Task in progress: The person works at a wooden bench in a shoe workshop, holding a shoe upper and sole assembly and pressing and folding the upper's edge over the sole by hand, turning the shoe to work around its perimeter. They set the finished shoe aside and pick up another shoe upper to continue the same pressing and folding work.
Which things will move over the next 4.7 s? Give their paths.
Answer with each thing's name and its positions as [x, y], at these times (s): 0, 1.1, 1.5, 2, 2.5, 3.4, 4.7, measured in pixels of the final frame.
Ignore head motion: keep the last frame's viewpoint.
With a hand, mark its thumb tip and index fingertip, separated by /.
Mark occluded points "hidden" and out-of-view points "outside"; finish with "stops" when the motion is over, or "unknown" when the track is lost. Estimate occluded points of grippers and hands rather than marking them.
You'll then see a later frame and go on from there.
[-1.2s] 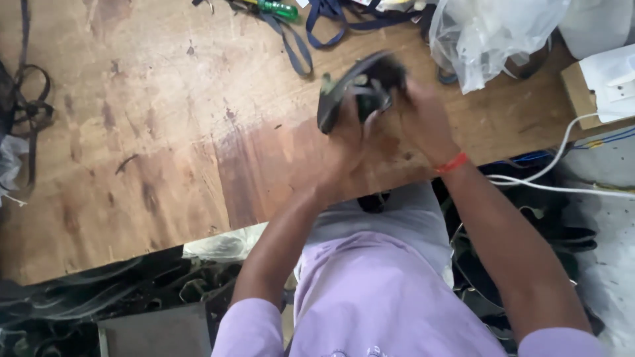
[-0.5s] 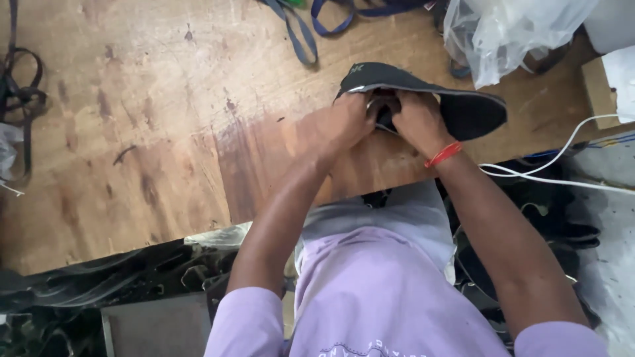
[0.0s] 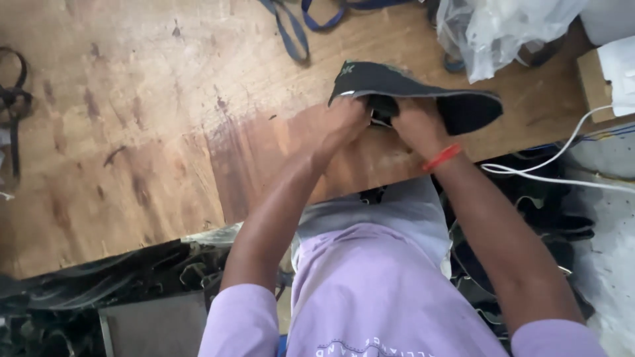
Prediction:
black and olive green shoe upper: [412, 94] [407, 90] [403, 86] [403, 90] [401, 100] [404, 91] [419, 115]
left hand: [365, 113]/[363, 110] [366, 119]/[360, 115] [366, 111]/[364, 106] [359, 130]/[361, 128] [360, 135]/[367, 123] [373, 165]/[380, 121] [394, 151]/[398, 129]
right hand: [398, 108]/[393, 79] [393, 103]/[393, 82] [389, 102]/[385, 81] [395, 102]/[387, 87] [397, 112]/[384, 93] [397, 106]/[395, 91] [460, 132]/[449, 127]

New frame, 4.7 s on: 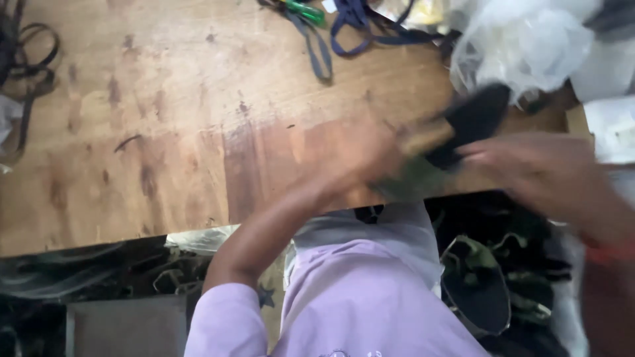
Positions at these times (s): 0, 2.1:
black and olive green shoe upper: [439, 144] [183, 28]
left hand: [412, 173]/[417, 154] [195, 20]/[184, 35]

